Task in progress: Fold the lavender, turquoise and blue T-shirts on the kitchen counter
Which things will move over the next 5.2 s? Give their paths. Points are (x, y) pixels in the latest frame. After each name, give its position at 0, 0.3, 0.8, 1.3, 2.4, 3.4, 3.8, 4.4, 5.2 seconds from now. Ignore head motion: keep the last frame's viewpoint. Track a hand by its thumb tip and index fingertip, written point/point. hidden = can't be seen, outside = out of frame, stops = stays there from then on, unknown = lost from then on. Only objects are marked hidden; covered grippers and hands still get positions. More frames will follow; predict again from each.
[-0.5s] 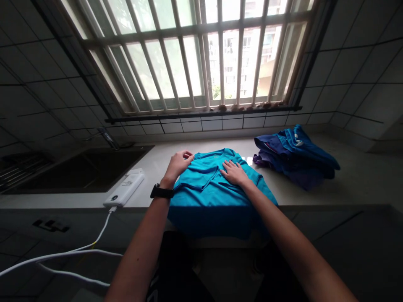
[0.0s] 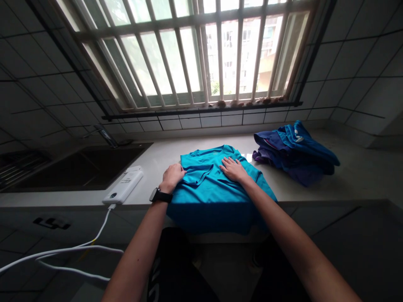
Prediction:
left hand: (186, 172)/(185, 171) (185, 171)/(188, 171) (185, 159)/(185, 155) (188, 162)/(183, 161) stops
right hand: (220, 166)/(220, 161) (226, 163)/(224, 159) (232, 157)/(230, 157) (235, 154)/(230, 158) (235, 156)/(234, 162) (239, 155)/(238, 162) (239, 155)/(238, 162) (240, 157)/(238, 160) (239, 153)/(238, 161)

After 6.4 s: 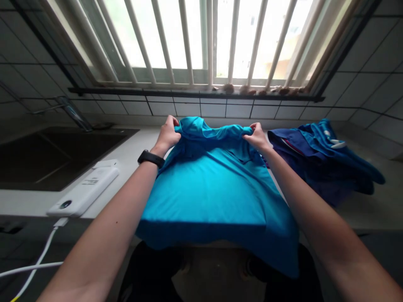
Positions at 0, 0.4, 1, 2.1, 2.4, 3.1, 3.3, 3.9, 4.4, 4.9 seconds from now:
turquoise T-shirt: (215, 189) (216, 189) (216, 201) (210, 207) (208, 203) (207, 187) (206, 178) (208, 182) (208, 186) (206, 183)
left hand: (180, 133)/(179, 124) (184, 156)/(186, 154) (162, 183)/(164, 182) (148, 249)/(157, 242) (182, 211)/(180, 193) (188, 170)/(184, 161) (189, 164)/(184, 157) (165, 191)/(170, 194) (171, 209)/(178, 199) (186, 210)/(188, 196)
right hand: (241, 135)/(246, 128) (245, 148)/(249, 150) (267, 188)/(265, 186) (291, 243)/(285, 254) (251, 198)/(244, 181) (240, 173)/(238, 163) (240, 164)/(236, 157) (246, 193)/(243, 195) (266, 204)/(256, 198) (271, 204)/(260, 198)

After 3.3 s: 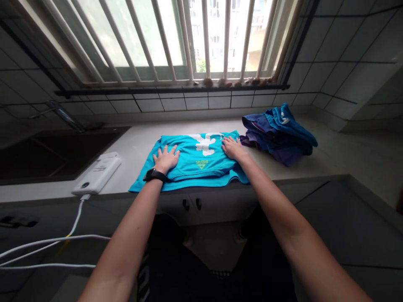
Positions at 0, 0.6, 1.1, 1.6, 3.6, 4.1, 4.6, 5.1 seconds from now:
turquoise T-shirt: (195, 161) (195, 160) (194, 162) (193, 162) (200, 165) (201, 166) (201, 171) (201, 164)
left hand: (179, 151)/(175, 146) (161, 170)/(166, 173) (168, 182)/(172, 176) (179, 182)/(180, 175) (179, 146)/(183, 142) (177, 209)/(186, 197) (171, 199)/(183, 193) (157, 165)/(158, 167)
right hand: (221, 147)/(218, 142) (224, 165)/(223, 168) (237, 170)/(231, 168) (243, 171)/(236, 168) (210, 166)/(218, 160) (256, 194)/(235, 184) (249, 186)/(234, 183) (237, 142)/(236, 138)

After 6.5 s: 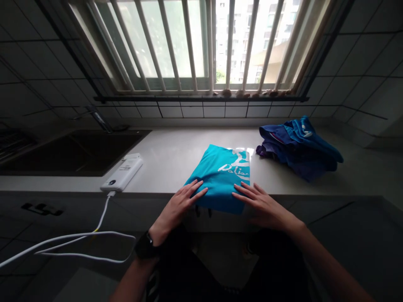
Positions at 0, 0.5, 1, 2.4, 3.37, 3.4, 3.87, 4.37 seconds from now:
turquoise T-shirt: (222, 176) (229, 175) (224, 171) (179, 149) (174, 149) stops
blue T-shirt with white print: (310, 137) (310, 137) (310, 137) (310, 137) (249, 151) (247, 151) (218, 158) (220, 158)
left hand: (199, 205)/(209, 189) (195, 177)/(202, 175) (221, 173)/(221, 166) (189, 147)/(182, 147) (189, 148)/(182, 149) (189, 148)/(182, 149) (188, 149)/(183, 149) (195, 145)/(190, 142)
right hand: (245, 214)/(231, 194) (248, 183)/(241, 176) (234, 176)/(231, 166) (231, 183)/(224, 186) unknown

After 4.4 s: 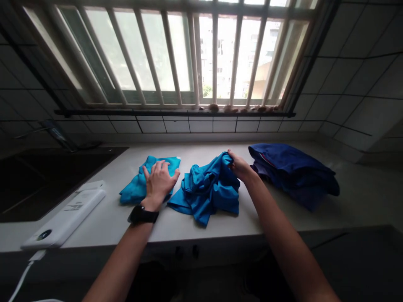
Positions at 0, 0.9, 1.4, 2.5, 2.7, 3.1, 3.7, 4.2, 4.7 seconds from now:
blue T-shirt with white print: (208, 188) (211, 184) (207, 183) (224, 173) (215, 171) (210, 175) stops
left hand: (178, 168)/(173, 164) (179, 147)/(182, 156) (170, 149)/(173, 152) (184, 159)/(183, 159) (177, 158)/(170, 148) (193, 177)/(187, 161) (185, 164)/(179, 151) (192, 173)/(192, 172) (193, 173)/(192, 171)
right hand: (223, 150)/(228, 157) (231, 144)/(229, 149) (222, 163)/(221, 160) unknown

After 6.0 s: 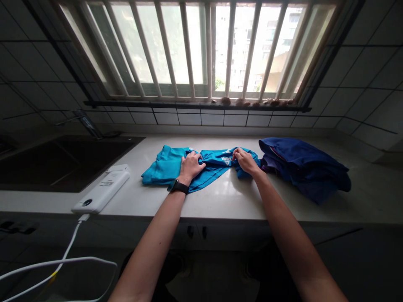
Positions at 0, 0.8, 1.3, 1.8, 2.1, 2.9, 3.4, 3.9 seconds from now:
blue T-shirt with white print: (217, 163) (218, 164) (218, 164) (218, 173) (222, 177) (223, 163) (214, 173) (223, 202)
left hand: (203, 163)/(202, 161) (204, 163)/(202, 160) (204, 163)/(206, 163) (208, 155)/(209, 151) (209, 152)/(216, 159) (200, 151)/(202, 151) (222, 170)/(214, 160) (224, 202)/(223, 184)
right hand: (236, 153)/(233, 158) (236, 152)/(233, 156) (236, 151)/(234, 155) (224, 153)/(234, 165) (218, 160)/(221, 161) (244, 135)/(240, 141) (225, 172)/(219, 160) (235, 161)/(220, 147)

